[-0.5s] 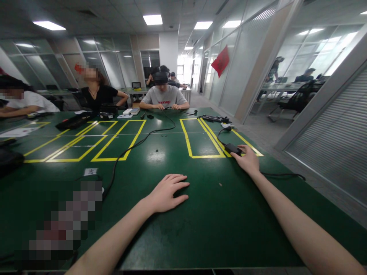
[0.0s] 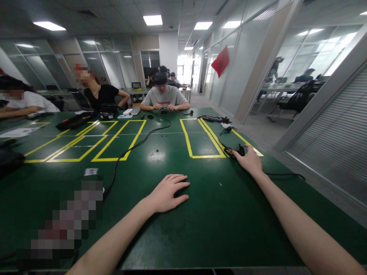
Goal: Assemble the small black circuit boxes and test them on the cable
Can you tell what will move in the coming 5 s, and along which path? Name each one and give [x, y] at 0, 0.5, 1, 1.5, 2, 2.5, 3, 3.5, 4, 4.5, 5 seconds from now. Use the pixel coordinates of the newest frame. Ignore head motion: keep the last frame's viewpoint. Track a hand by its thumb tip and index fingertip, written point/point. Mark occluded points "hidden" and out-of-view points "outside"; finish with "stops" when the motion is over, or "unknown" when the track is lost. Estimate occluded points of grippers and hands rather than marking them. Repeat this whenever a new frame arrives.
circuit board with black power cable: [230, 153] [243, 151] [215, 155] [185, 195] [185, 189] [185, 189] [183, 187] [184, 184] [185, 181] [184, 186] [184, 188]
black plastic box lid: [241, 150] [243, 153] [218, 156] [186, 189] [183, 177] [184, 174] stops
black plastic box base: [229, 154] [229, 154] [210, 159] [183, 200] [186, 203] [186, 203] [186, 203] [184, 195] stops
left hand: [188, 198]/[191, 185] [188, 198]/[192, 186] [187, 195]/[192, 183] [190, 208]/[186, 190] [187, 204]/[183, 181] [186, 198]/[184, 184] [188, 202]/[183, 183] [183, 184]/[181, 184] [173, 181]/[175, 182] [170, 184]/[171, 185] [170, 188]/[172, 189]
right hand: [233, 150]/[240, 147] [238, 148]/[240, 148] [213, 160]/[213, 155] [188, 202]/[180, 193] [186, 193]/[185, 188] [187, 191]/[185, 188] [185, 189]/[184, 185] [189, 187]/[184, 184] [195, 181]/[193, 178] [198, 185]/[198, 187] [198, 186]/[197, 188]

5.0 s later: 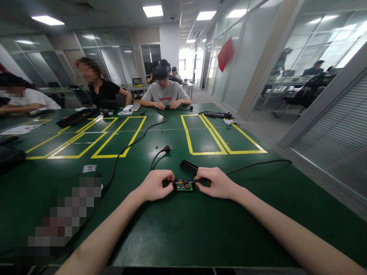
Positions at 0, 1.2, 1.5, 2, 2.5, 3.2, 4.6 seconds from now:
circuit board with black power cable: [183, 185] [186, 183] [185, 183] [186, 185] [186, 184] [188, 182] [213, 147]
black plastic box lid: [189, 167] [190, 170] [185, 174] [186, 181] [186, 181] [188, 180] [214, 145]
black plastic box base: [184, 189] [185, 186] [184, 187] [186, 187] [186, 187] [188, 184] [211, 148]
left hand: [170, 185]/[171, 186] [181, 190]/[177, 181] [181, 190]/[184, 167] [181, 191]/[182, 182] [181, 191]/[182, 183] [185, 187]/[184, 181] [185, 189]/[191, 177]
right hand: [198, 183]/[197, 185] [194, 173]/[193, 169] [193, 175]/[190, 171] [192, 188]/[191, 182] [192, 189]/[188, 181] [190, 186]/[186, 180] [217, 146]/[222, 152]

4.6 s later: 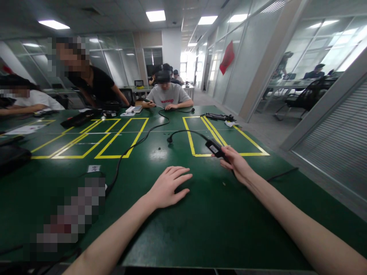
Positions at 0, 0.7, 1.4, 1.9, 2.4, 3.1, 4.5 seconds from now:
circuit board with black power cable: [215, 149] [237, 151] [238, 150] [237, 152] [242, 150] [239, 150] [190, 189]
black plastic box lid: [216, 147] [237, 150] [239, 147] [241, 146] [244, 149] [242, 149] [189, 184]
black plastic box base: [214, 150] [236, 153] [237, 152] [236, 152] [236, 152] [234, 153] [185, 198]
left hand: [188, 190]/[194, 178] [188, 194]/[192, 188] [188, 194]/[192, 188] [188, 194]/[192, 188] [189, 194]/[193, 188] [189, 194]/[193, 188] [193, 214]/[193, 180]
right hand: [220, 148]/[224, 154] [234, 154]/[238, 149] [237, 151]/[241, 143] [248, 144]/[245, 150] [237, 150]/[243, 148] [234, 153]/[237, 147] [189, 195]/[186, 187]

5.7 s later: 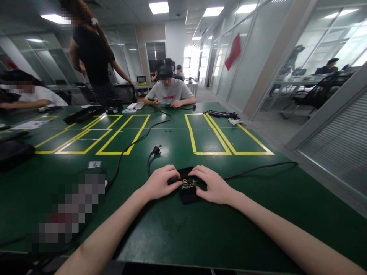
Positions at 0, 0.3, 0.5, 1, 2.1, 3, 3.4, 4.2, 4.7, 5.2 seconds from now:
black plastic box base: [190, 196] [187, 192] [186, 191] [188, 193] [188, 186] stops
left hand: [181, 182]/[181, 181] [180, 179]/[181, 179] [179, 176]/[181, 177] [177, 188]/[177, 190] [180, 181]/[179, 186] [176, 181]/[176, 185] [173, 184]/[175, 186] [181, 187]/[176, 184] [185, 192]/[185, 163] [184, 192]/[186, 168]
right hand: [196, 188]/[188, 179] [195, 187]/[186, 177] [193, 184]/[186, 173] [201, 187]/[200, 190] [200, 186]/[199, 186] [200, 183]/[201, 189] [198, 182]/[199, 185] [196, 186]/[200, 189] [192, 175]/[191, 169] [193, 177]/[193, 169]

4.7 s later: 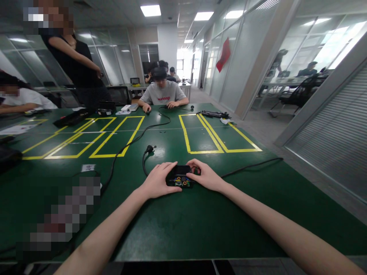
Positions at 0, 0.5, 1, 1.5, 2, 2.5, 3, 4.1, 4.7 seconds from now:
black plastic box lid: [183, 170] [181, 172] [182, 179] [184, 181] [183, 178] [184, 180] [184, 180] [182, 182] [188, 183]
black plastic box base: [181, 185] [181, 185] [182, 184] [184, 186] [183, 183] [184, 185] [184, 185] [182, 187] [188, 188]
left hand: [180, 191]/[179, 163] [179, 191]/[180, 167] [181, 187]/[179, 179] [181, 187]/[183, 180] stops
right hand: [186, 175]/[186, 168] [187, 176]/[187, 169] [190, 185]/[187, 179] [190, 191]/[185, 179] [187, 187]/[184, 181] [184, 188]/[187, 183] [183, 188]/[188, 183] [183, 192]/[186, 185] [188, 192]/[185, 183]

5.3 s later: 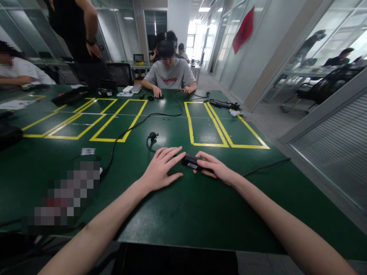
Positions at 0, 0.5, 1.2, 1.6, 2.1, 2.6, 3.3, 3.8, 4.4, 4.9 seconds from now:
circuit board with black power cable: [192, 162] [246, 133] [239, 144] [240, 142] [249, 142] [199, 158] [185, 177] [185, 174] [183, 170] [184, 167]
black plastic box lid: [192, 160] [247, 130] [244, 139] [248, 141] [251, 144] [203, 156] [183, 169] [184, 160] stops
black plastic box base: [191, 165] [244, 134] [238, 144] [238, 144] [238, 144] [197, 163] [185, 186] [186, 182] stops
left hand: [182, 172]/[186, 155] [183, 179]/[186, 176] [182, 178]/[186, 176] [182, 178]/[185, 177] [182, 177]/[185, 177] [183, 178]/[188, 170] [182, 186]/[183, 171] [183, 183]/[184, 168] [175, 169]/[176, 170] [176, 164]/[176, 167]
right hand: [195, 161]/[196, 163] [246, 131]/[250, 134] [248, 135]/[244, 144] [241, 143]/[246, 140] [246, 141]/[249, 139] [199, 164]/[196, 156] [186, 183]/[181, 174] [184, 179]/[181, 168] [187, 174]/[183, 166] [194, 165]/[196, 170]

